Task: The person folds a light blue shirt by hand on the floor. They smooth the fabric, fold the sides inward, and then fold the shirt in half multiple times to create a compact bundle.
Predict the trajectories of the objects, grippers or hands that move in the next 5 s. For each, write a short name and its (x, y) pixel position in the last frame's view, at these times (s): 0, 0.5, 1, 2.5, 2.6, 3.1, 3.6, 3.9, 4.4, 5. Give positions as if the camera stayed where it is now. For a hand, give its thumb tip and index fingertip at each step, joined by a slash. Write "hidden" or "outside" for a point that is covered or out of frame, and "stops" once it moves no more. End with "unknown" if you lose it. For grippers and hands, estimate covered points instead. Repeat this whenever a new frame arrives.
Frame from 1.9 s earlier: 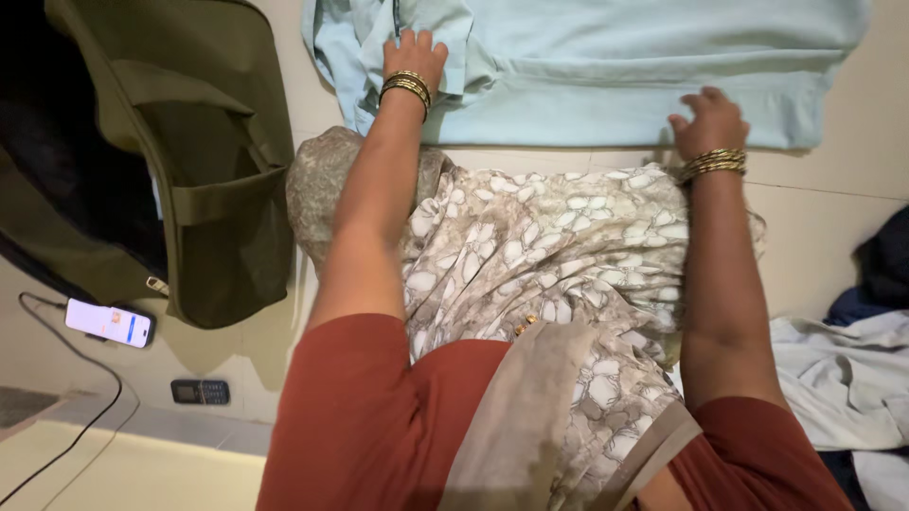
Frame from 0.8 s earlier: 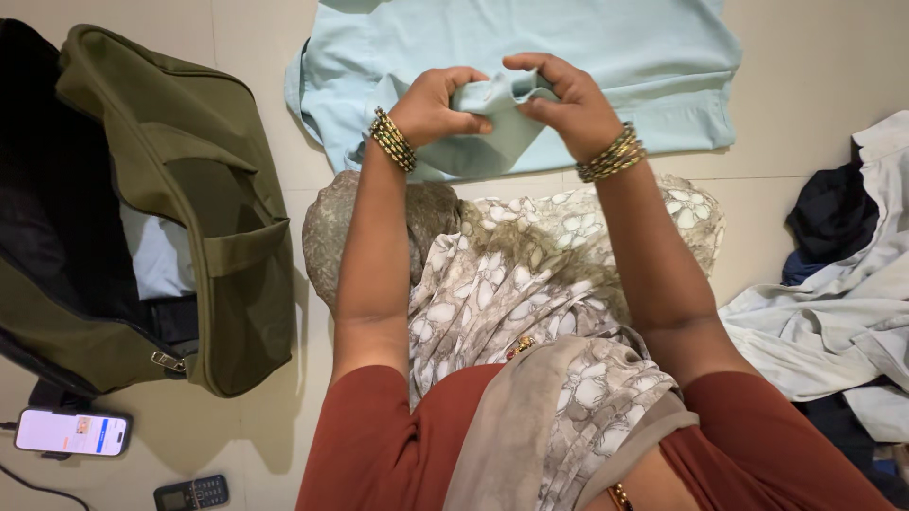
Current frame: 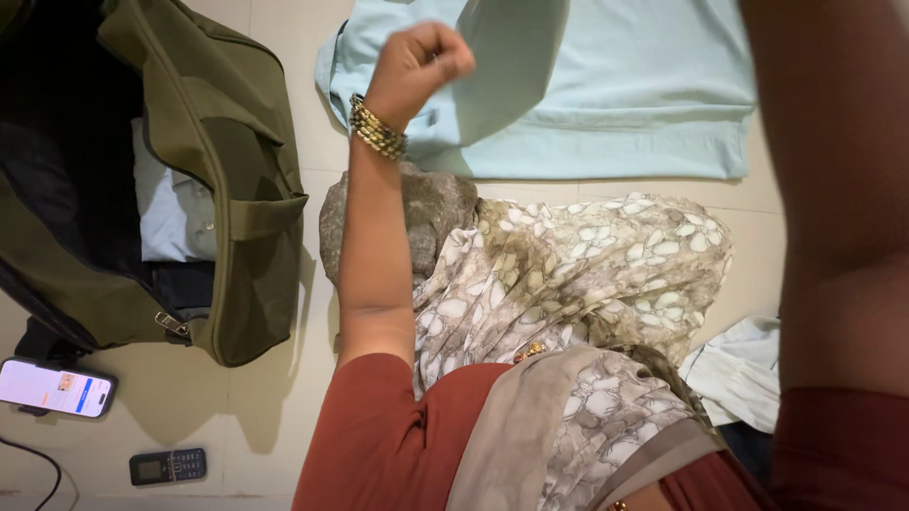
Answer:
light blue shirt: (557, 67) (561, 69) (562, 63) (562, 86) (556, 89) (564, 91) (560, 85) (539, 79) (552, 84) (525, 105)
left hand: (474, 62)/(471, 63) (500, 147)/(490, 133) (456, 99)/(442, 103) (434, 97)/(419, 72) (482, 91)/(467, 63) (513, 101)/(502, 66) (499, 97)/(487, 61) (554, 121)/(549, 84) (534, 128)/(521, 90) (528, 172)/(514, 132)

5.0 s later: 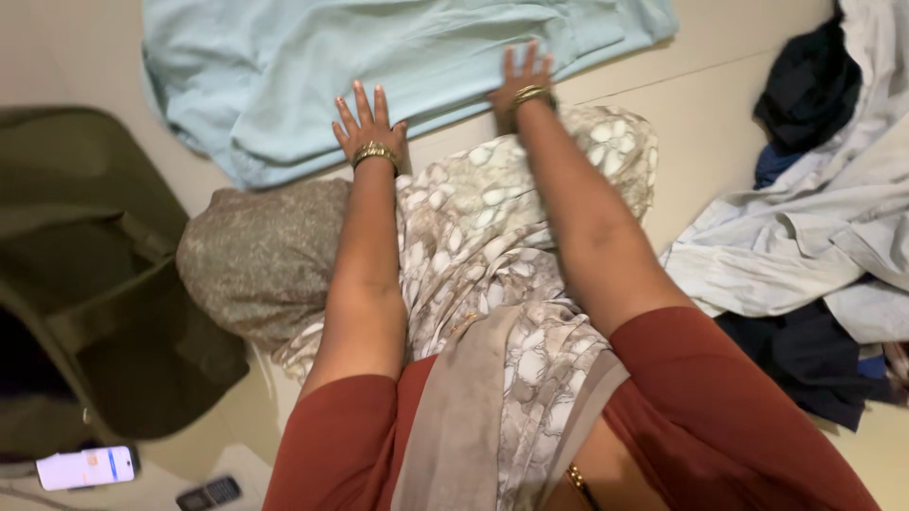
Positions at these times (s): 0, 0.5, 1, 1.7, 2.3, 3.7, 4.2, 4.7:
light blue shirt: (384, 50) (422, 18) (410, 18) outside outside outside outside outside
left hand: (409, 124)/(380, 85) (371, 106)/(310, 88) (370, 126)/(314, 101) (270, 91)/(248, 55) (228, 72)/(176, 31) unknown
right hand: (491, 96)/(508, 47) (486, 74)/(506, 44) (525, 76)/(554, 36) (438, 36)/(436, 25) (303, 109)/(284, 81) (328, 132)/(311, 106) stops

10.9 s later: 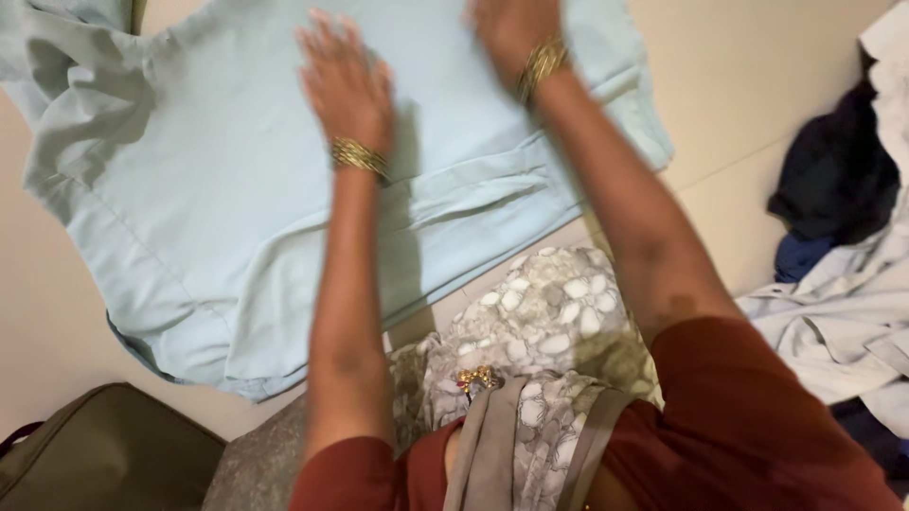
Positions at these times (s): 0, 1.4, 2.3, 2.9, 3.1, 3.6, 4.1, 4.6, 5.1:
light blue shirt: (348, 156) (410, 300) (386, 299) (381, 308) (379, 306) (367, 289) (364, 302) (366, 298) (361, 308)
left hand: (386, 65)/(344, 18) (333, 404)/(272, 380) (361, 383)/(348, 363) (353, 370)/(355, 361) (354, 373)/(355, 364) (397, 371)/(378, 367) (403, 368)/(393, 367) (377, 355)/(365, 353) (390, 322)/(346, 285)
right hand: (464, 40)/outside (516, 328)/(516, 263) (486, 314)/(483, 309) (512, 284)/(504, 282) (514, 283)/(508, 282) (515, 287)/(510, 281) (537, 246)/(530, 241) (530, 232)/(521, 224) (427, 313)/(422, 264)

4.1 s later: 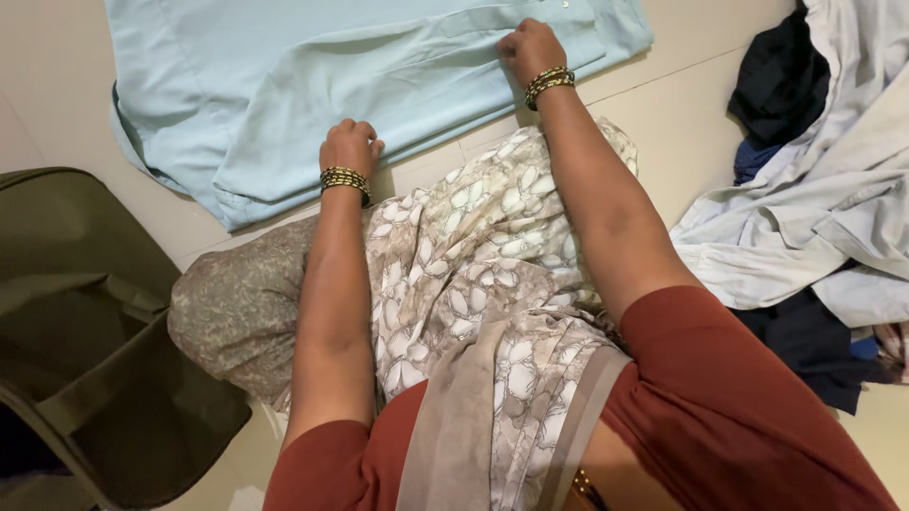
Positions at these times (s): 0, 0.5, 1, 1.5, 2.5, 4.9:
light blue shirt: (355, 68) (358, 63) (353, 61) (341, 66) (379, 65) (365, 44)
left hand: (380, 143)/(371, 141) (359, 128)/(347, 128) (376, 82)/(343, 41) (400, 98)/(382, 54) (307, 176)/(234, 142) outside
right hand: (509, 56)/(503, 48) (504, 27)/(498, 17) (410, 73)/(411, 31) (446, 65)/(439, 29) (568, 30)/(579, 6) outside

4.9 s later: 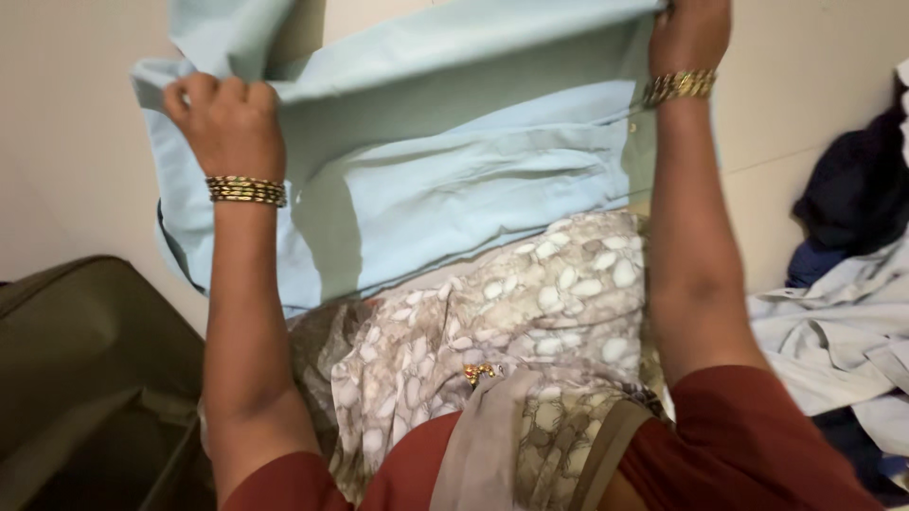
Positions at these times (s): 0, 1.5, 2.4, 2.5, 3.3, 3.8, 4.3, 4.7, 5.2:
light blue shirt: (426, 142) (433, 149) (442, 127) (431, 132) (432, 132) (439, 141) (421, 138) (428, 145) (432, 134)
left hand: (249, 102)/(254, 110) (446, 104)/(403, 63) (485, 76)/(455, 28) (507, 74)/(479, 25) (511, 62)/(481, 21) (440, 90)/(396, 46) (327, 123)/(310, 121) outside (268, 225)/(276, 224)
right hand: (673, 7)/(673, 7) (572, 49)/(613, 0) outside (566, 35)/outside (482, 77)/(477, 31) (594, 21)/outside (506, 81)/(528, 35) (512, 85)/(535, 39) (521, 69)/(543, 23)

